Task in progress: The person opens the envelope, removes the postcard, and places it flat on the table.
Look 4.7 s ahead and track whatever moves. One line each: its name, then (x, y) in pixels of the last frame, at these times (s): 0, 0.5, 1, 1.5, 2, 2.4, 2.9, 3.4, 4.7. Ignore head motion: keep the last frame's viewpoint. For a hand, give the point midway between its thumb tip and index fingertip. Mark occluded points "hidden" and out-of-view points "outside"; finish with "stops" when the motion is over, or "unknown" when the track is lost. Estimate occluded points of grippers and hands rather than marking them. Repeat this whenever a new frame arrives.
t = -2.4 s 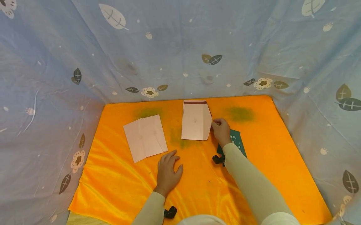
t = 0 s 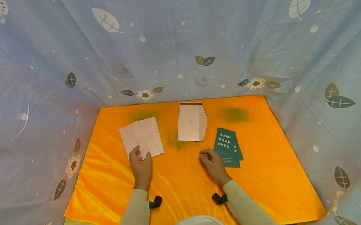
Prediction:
pale pink envelope: (149, 137) (149, 137) (149, 137) (150, 137) (153, 138) (152, 139) (151, 139) (156, 144) (179, 149)
left hand: (144, 150) (145, 150) (147, 150) (148, 150) (145, 150) (145, 151) (145, 152) (149, 151) (169, 157)

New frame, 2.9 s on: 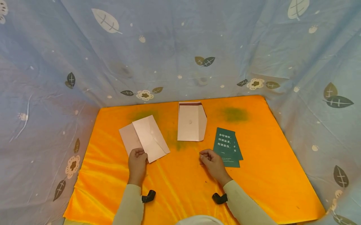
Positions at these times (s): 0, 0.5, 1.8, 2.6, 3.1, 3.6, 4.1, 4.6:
pale pink envelope: (151, 139) (156, 144) (179, 149) (186, 160) stops
left hand: (145, 152) (149, 151) (169, 157) (176, 167) (176, 167) (184, 168) stops
right hand: (201, 156) (201, 156) (201, 156) (202, 155) (202, 155) (202, 155) (201, 156) (194, 163)

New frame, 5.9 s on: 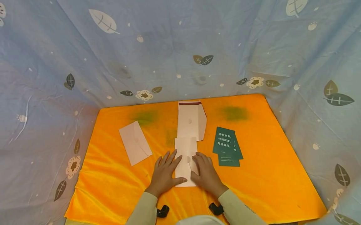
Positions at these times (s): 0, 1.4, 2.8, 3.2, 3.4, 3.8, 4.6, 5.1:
right hand: (193, 166) (202, 164) stops

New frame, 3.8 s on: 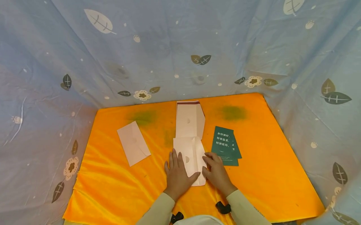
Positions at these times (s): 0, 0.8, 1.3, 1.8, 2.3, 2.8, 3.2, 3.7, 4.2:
right hand: (203, 163) (203, 164) (202, 165) (198, 166) (196, 168) (193, 168) (194, 166) (196, 165) (202, 163)

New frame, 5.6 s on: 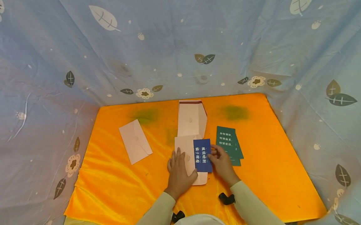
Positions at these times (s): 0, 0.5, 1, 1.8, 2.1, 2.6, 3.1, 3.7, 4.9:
blue postcard with white text: (204, 156) (207, 153) (209, 150) (214, 143) (216, 141) (219, 139) (223, 135) (226, 132) (226, 138)
right hand: (210, 151) (217, 147) (219, 144) (225, 137) (227, 134) (232, 132) (236, 130) (240, 127) (240, 133)

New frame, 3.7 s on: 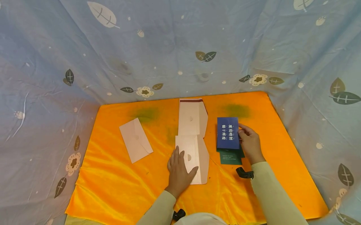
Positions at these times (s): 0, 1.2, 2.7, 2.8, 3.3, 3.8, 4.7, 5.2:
pale pink envelope: (191, 159) (191, 159) (192, 160) (192, 160) (192, 159) (198, 150) (203, 135) (199, 128)
right hand: (241, 126) (241, 132) (209, 156) (209, 157) (210, 156) (216, 148) (221, 133) (217, 125)

